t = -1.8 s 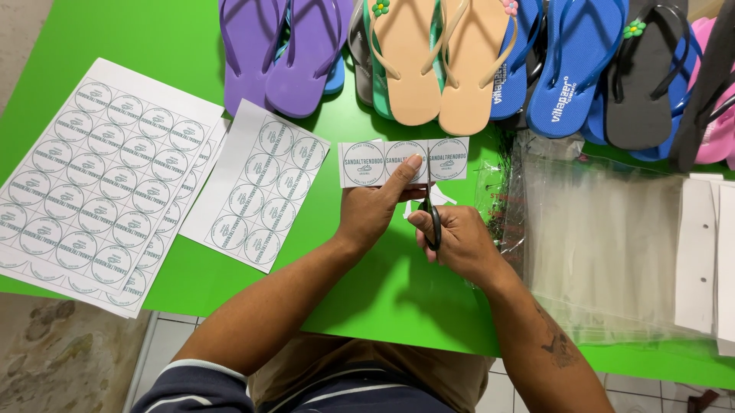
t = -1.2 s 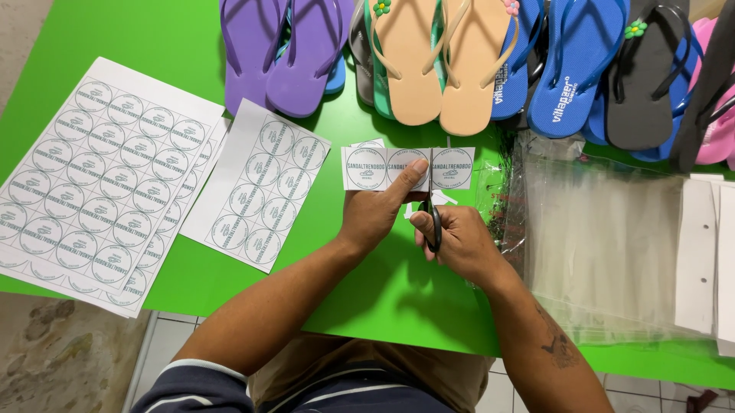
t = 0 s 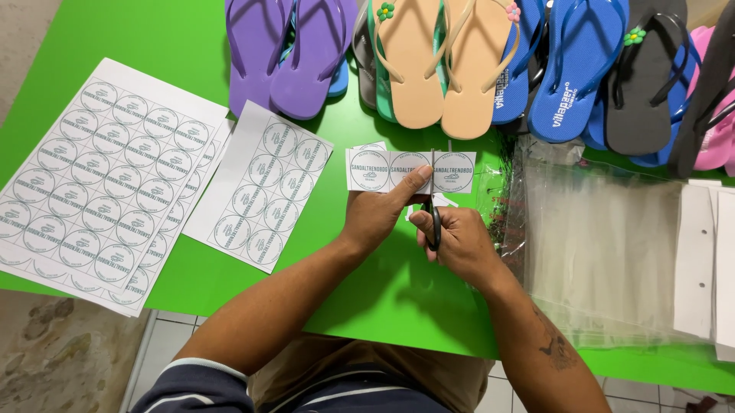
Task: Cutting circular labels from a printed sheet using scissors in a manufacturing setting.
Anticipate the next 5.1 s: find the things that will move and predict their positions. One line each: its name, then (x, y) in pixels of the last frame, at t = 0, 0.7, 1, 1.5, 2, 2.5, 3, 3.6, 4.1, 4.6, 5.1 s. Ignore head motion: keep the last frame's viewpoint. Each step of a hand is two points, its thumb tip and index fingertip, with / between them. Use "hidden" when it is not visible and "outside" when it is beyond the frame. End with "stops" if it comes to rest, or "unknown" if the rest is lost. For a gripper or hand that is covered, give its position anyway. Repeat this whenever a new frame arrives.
black-handled scissors: (433, 211) (429, 211) (416, 217) (517, 188) (487, 186) (430, 141) (423, 140) (426, 143) (412, 143) (515, 158) (496, 187)
printed paper label strip: (412, 171) (409, 173) (367, 147) (389, 168) (309, 130) (297, 122) (316, 125) (326, 129) (325, 128) (374, 142) (419, 169)
square label with round logo: hidden hidden (413, 140) (443, 170) (415, 180) (372, 156) (369, 158) (370, 161) (369, 161) (371, 157) (373, 153)
left hand: (432, 171)/(418, 170) (439, 165)/(426, 166) (394, 145)/(375, 129) (434, 161)/(428, 167) (337, 123)/(331, 126) (319, 106)/(306, 112) (337, 111)/(322, 113) (346, 118)/(325, 115) (344, 117)/(328, 114) (406, 143)/(398, 143) (450, 170)/(436, 186)
right hand: (412, 208)/(420, 246) (407, 209)/(420, 249) (397, 229)/(417, 259) (460, 181)/(486, 170) (436, 185)/(462, 171) (392, 156)/(411, 138) (386, 157)/(405, 140) (389, 144)/(413, 131) (376, 153)/(394, 146) (459, 146)/(478, 142) (451, 192)/(477, 177)

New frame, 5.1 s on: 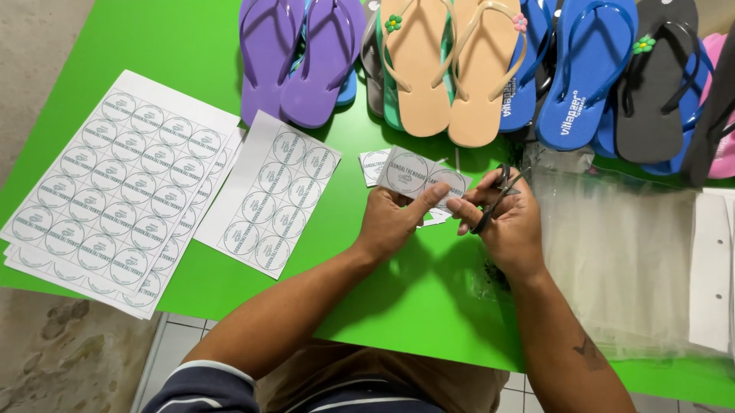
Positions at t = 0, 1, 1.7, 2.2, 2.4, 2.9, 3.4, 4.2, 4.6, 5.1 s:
black-handled scissors: (501, 195) (527, 190) (442, 224) (443, 223) (443, 222) (443, 220) stops
printed paper label strip: (423, 178) (447, 168) (434, 159) (439, 165) (440, 165) (442, 168) (440, 166) stops
left hand: (453, 179)/(440, 194) (438, 173)/(428, 175) (428, 165)/(425, 166) (433, 168)/(428, 174) (433, 169)/(428, 176) (436, 173)/(431, 179) (435, 172)/(430, 177) (433, 167)/(428, 173) stops
right hand: (455, 200)/(481, 186) (484, 186)/(510, 174) (426, 228)/(426, 255) (426, 223)/(430, 257) (425, 222)/(430, 256) (427, 220)/(431, 255) (427, 218)/(430, 256) (422, 218)/(432, 257) stops

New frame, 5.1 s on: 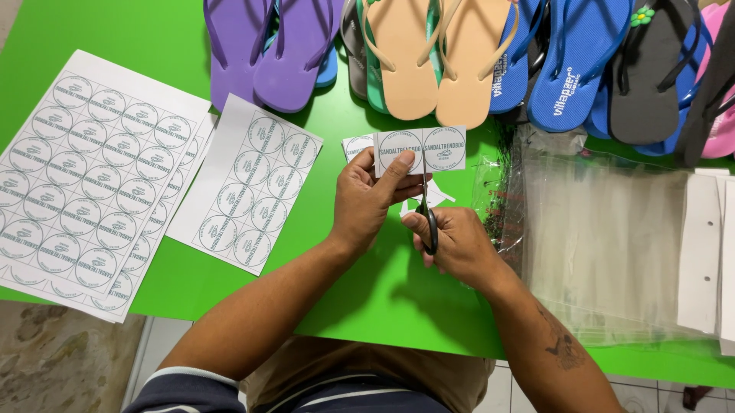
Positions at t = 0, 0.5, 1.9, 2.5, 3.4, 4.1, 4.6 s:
printed paper label strip: (420, 150) (418, 160) (420, 162) (423, 168) (423, 167) (423, 172) (415, 175)
left hand: (415, 152)/(409, 156) (409, 148)/(403, 157) (409, 150)/(403, 158) (414, 156)/(407, 165) (413, 155)/(407, 161) (415, 159)/(408, 160) (424, 169)/(409, 167)

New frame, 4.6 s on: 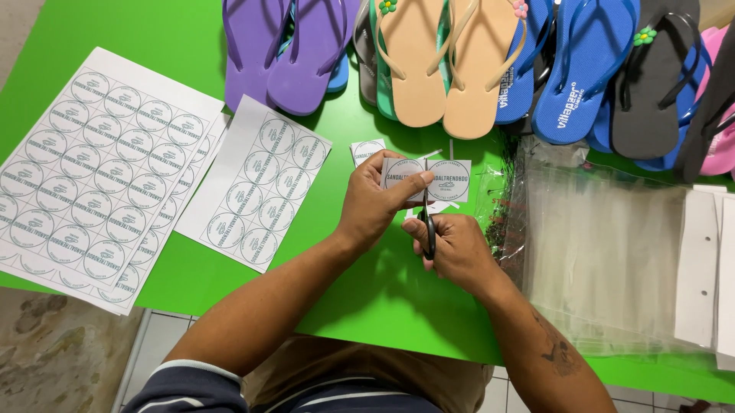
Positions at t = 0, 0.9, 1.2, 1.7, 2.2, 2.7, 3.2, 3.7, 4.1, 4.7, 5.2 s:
black-handled scissors: (426, 216) (514, 198) (513, 195) (502, 189) (431, 149) (419, 145) (413, 147) (481, 178) (490, 189) (494, 189) (439, 206)
printed paper label strip: (423, 180) (392, 170) (396, 175) (327, 115) (320, 112) (339, 125) (343, 127) (404, 147) (427, 194) (436, 178) (405, 146)
square label with round logo: hidden (432, 169) (439, 179) (426, 179) (362, 160) (359, 159) (358, 162) (360, 153) (361, 145) stops
left hand: (432, 175)/(417, 173) (416, 163)/(397, 160) (425, 171)/(405, 165) (314, 110)/(333, 106) (306, 110)/(323, 108) (330, 119)/(344, 127) (335, 121)/(350, 127) (404, 164)/(394, 122) (427, 186)/(423, 133) (437, 186)/(429, 188) (411, 150)/(402, 160)
right hand: (405, 217)/(418, 255) (449, 188)/(470, 179) (451, 187)/(480, 175) (448, 184)/(475, 175) (387, 158)/(416, 146) (381, 154)/(410, 141) (378, 152)/(403, 144) (437, 169)/(469, 152) (448, 190)/(480, 171) (455, 181)/(483, 171) (428, 206)/(421, 238)

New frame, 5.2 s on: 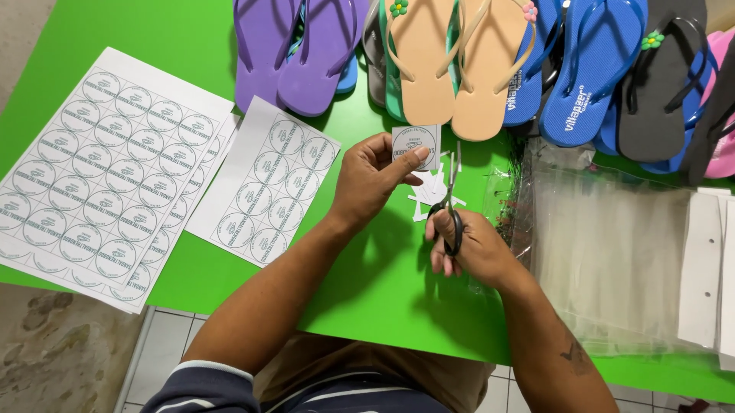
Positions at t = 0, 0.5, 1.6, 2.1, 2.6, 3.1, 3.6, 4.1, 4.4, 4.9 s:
printed paper label strip: (416, 148) (423, 155) (425, 158) (423, 158) (422, 156) (422, 156) (419, 155) (417, 161) stops
right hand: (437, 208)/(429, 239) (434, 217)/(422, 249) (433, 214)/(423, 251) (431, 213)/(425, 254) (428, 213)/(426, 255) (425, 212)/(426, 257) (421, 214)/(426, 258) stops

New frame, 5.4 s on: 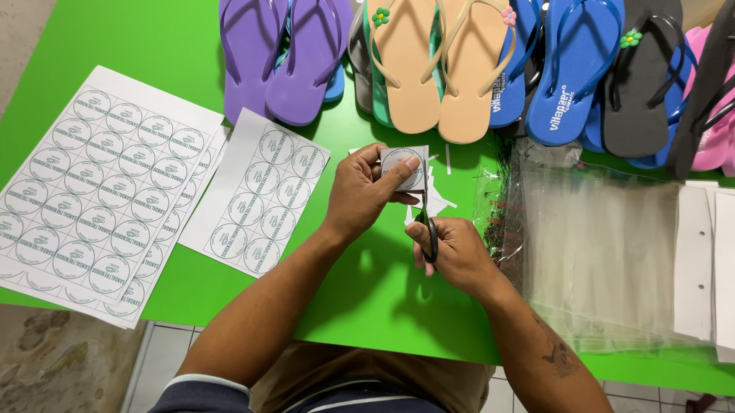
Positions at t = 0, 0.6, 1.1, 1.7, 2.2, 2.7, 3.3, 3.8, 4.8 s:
black-handled scissors: (426, 217) (428, 217) (428, 217) (428, 216) (426, 217) (431, 217) (431, 217) (430, 216) (530, 193)
printed paper label strip: (403, 168) (408, 176) (408, 177) (408, 177) (403, 179) (409, 184) (408, 184) (407, 185) (450, 200)
left hand: (417, 160)/(409, 166) (419, 166)/(413, 171) (419, 166)/(412, 172) (419, 166)/(412, 172) (417, 163)/(412, 166) (417, 171)/(413, 170) (417, 170)/(413, 169) (418, 170)/(414, 170) (451, 222)/(445, 221)
right hand: (407, 221)/(418, 263) (411, 222)/(416, 258) (413, 221)/(418, 256) (410, 220)/(418, 259) (406, 221)/(418, 262) (413, 220)/(419, 255) (410, 218)/(419, 257) (410, 219)/(421, 259) (477, 177)/(503, 172)

